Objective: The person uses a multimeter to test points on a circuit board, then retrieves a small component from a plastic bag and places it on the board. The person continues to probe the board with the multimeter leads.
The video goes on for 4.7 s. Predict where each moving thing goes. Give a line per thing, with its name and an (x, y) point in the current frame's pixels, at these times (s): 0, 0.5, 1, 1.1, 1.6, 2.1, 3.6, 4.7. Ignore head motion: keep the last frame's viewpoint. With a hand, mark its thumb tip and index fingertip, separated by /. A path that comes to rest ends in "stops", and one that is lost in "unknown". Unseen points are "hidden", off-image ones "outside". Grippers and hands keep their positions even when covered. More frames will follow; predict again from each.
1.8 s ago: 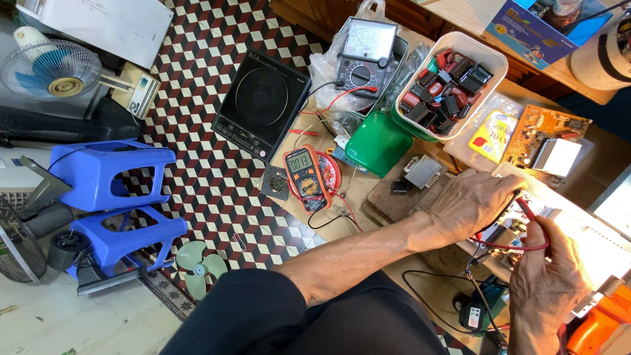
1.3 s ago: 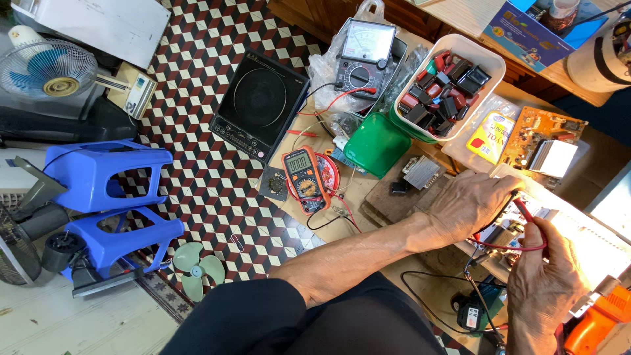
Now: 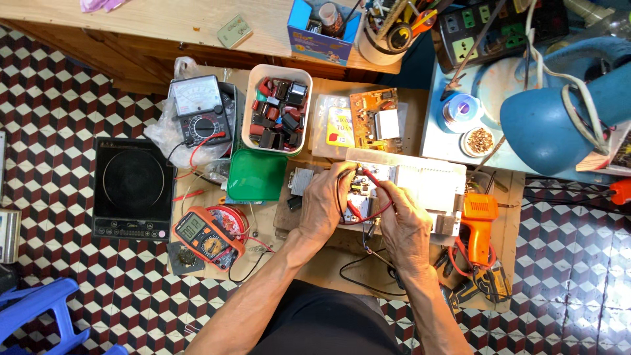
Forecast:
red multimeter probe: (372, 177) (373, 177) (374, 176) (372, 174) (369, 171) (362, 169) (370, 177) (322, 231)
black multimeter probe: (348, 173) (347, 178) (349, 177) (349, 176) (349, 176) (346, 169) (349, 170) (323, 214)
left hand: (350, 176)/(350, 165) (349, 185)/(351, 172) (350, 186)/(353, 176) (350, 187)/(353, 176) (349, 186)/(352, 172) (348, 185)/(345, 166) (347, 179)/(347, 169) (323, 228)/(325, 214)
right hand: (380, 191)/(383, 181) (381, 193)/(384, 182) (381, 194)/(383, 181) (379, 194)/(382, 180) (379, 192)/(378, 176) (370, 185)/(372, 179) (376, 194)/(378, 182) (320, 268)/(321, 240)

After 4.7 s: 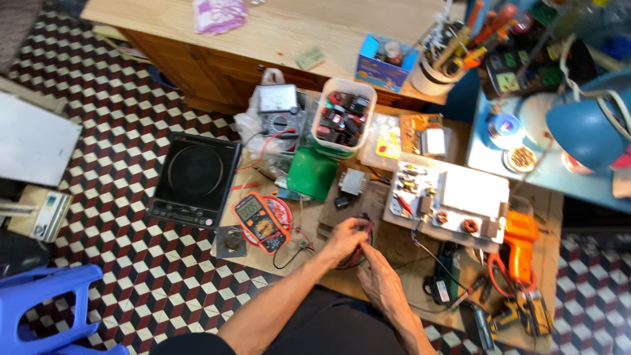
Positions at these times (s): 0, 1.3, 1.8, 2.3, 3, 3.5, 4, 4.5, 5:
red multimeter probe: (366, 235) (369, 247) (369, 247) hidden hidden hidden hidden hidden hidden
black multimeter probe: (366, 223) (374, 243) (374, 243) hidden hidden hidden hidden hidden hidden
left hand: (366, 233)/(368, 223) (371, 230)/(362, 244) (428, 307)/(414, 307) outside outside outside unknown
right hand: (361, 269)/(364, 243) (359, 265)/(363, 247) (405, 333)/(415, 317) outside outside outside unknown

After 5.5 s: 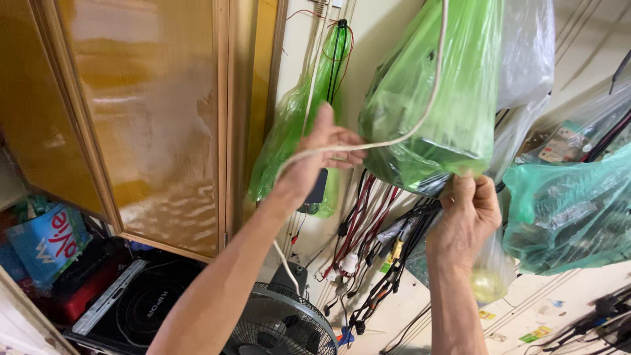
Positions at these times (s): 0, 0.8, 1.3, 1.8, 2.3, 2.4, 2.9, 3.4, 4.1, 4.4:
large lime-green plastic bag of parts: (432, 106) (464, 106) (468, 102) (464, 97) (489, 105) (490, 107) (484, 103) (433, 138) (365, 91) (365, 92)
left hand: (324, 112)/(364, 142) (352, 128)/(341, 121) (400, 156)/(368, 131) (397, 143)/(359, 117) (423, 151)/(426, 141) (422, 153)/(425, 141) (412, 150)/(412, 135) (388, 210)/(388, 198) (355, 163)/(336, 146) (355, 157)/(345, 145)
right hand: (465, 170)/(458, 180) (508, 158)/(502, 147) (514, 188)/(497, 164) (490, 169)/(470, 155) (513, 167)/(487, 148) (516, 167)/(486, 150) (527, 172)/(501, 150) (485, 197)/(475, 183) (392, 154)/(446, 125) (384, 146)/(431, 119)

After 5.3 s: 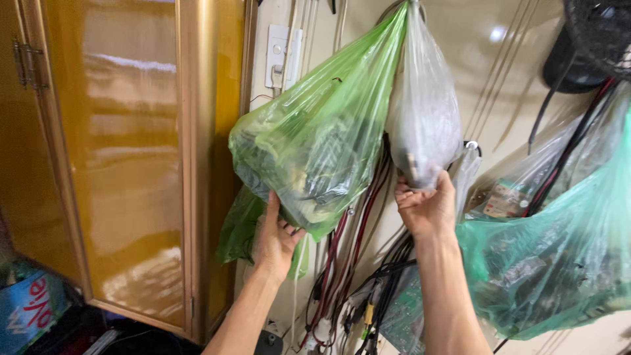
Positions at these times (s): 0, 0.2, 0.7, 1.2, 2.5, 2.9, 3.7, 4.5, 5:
large lime-green plastic bag of parts: (314, 146) (314, 152) (318, 150) (319, 151) (310, 156) (308, 174) stops
whitish plastic bag with a dark part: (426, 118) (445, 116) (457, 109) (451, 115) (440, 160) stops
teal plastic bag of circuit boards: (552, 256) (552, 256) (552, 256) (552, 256) (552, 256) (552, 256) outside outside outside
left hand: (271, 197)/(286, 195) (275, 199)/(289, 196) (283, 202)/(298, 197) (286, 202)/(302, 201) (290, 219)/(302, 215) (310, 265)/(330, 268) (535, 351)/(515, 330) outside outside
right hand: (435, 162)/(414, 158) (464, 163)/(435, 158) (473, 160)/(452, 152) (456, 163)/(465, 157) (411, 287)/(418, 266) (553, 338)/outside outside outside outside

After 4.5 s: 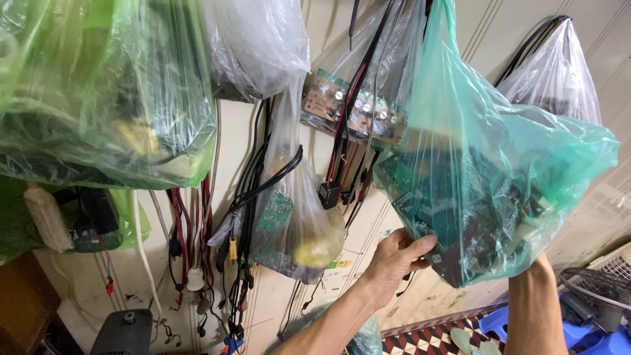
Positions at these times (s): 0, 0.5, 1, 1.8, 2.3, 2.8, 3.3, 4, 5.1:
teal plastic bag of circuit boards: (483, 182) (464, 179) (405, 163) (402, 172) (421, 175) (430, 186) (437, 190) (431, 178) (381, 169)
left hand: (431, 239)/(431, 238) (417, 262)/(388, 212) (353, 231)/(353, 227) (351, 229)/(348, 223) (342, 220)/(344, 210) (388, 249)/(379, 228) (396, 241)/(389, 229) (407, 261)/(382, 221) (354, 226)/(349, 230)
right hand: (494, 183)/(480, 186) (472, 193)/(461, 191) (438, 210)/(425, 202) (435, 197)/(424, 204) (441, 207)/(436, 196) (405, 246)/(421, 222) (420, 241)/(421, 239) (482, 188)/(484, 153) (394, 236)/(401, 216)

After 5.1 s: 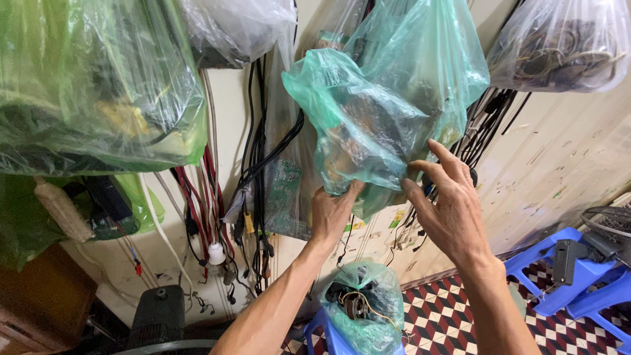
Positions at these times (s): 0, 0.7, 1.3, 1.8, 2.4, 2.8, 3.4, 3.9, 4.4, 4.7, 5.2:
teal plastic bag of circuit boards: (386, 113) (385, 104) (390, 92) (378, 97) (370, 106) (378, 96) (378, 96) hidden hidden hidden hidden
left hand: (364, 182)/(359, 187) (352, 177)/(357, 181) (334, 180)/(299, 133) (331, 66)/(327, 79) (289, 54)/(296, 73) (343, 159)/(326, 128) outside outside outside outside outside
right hand: (406, 186)/(412, 165) (382, 196)/(391, 183) (384, 189)/(388, 183) (402, 180)/(404, 171) (403, 160)/(384, 153) (397, 178)/(391, 166) outside outside outside outside outside

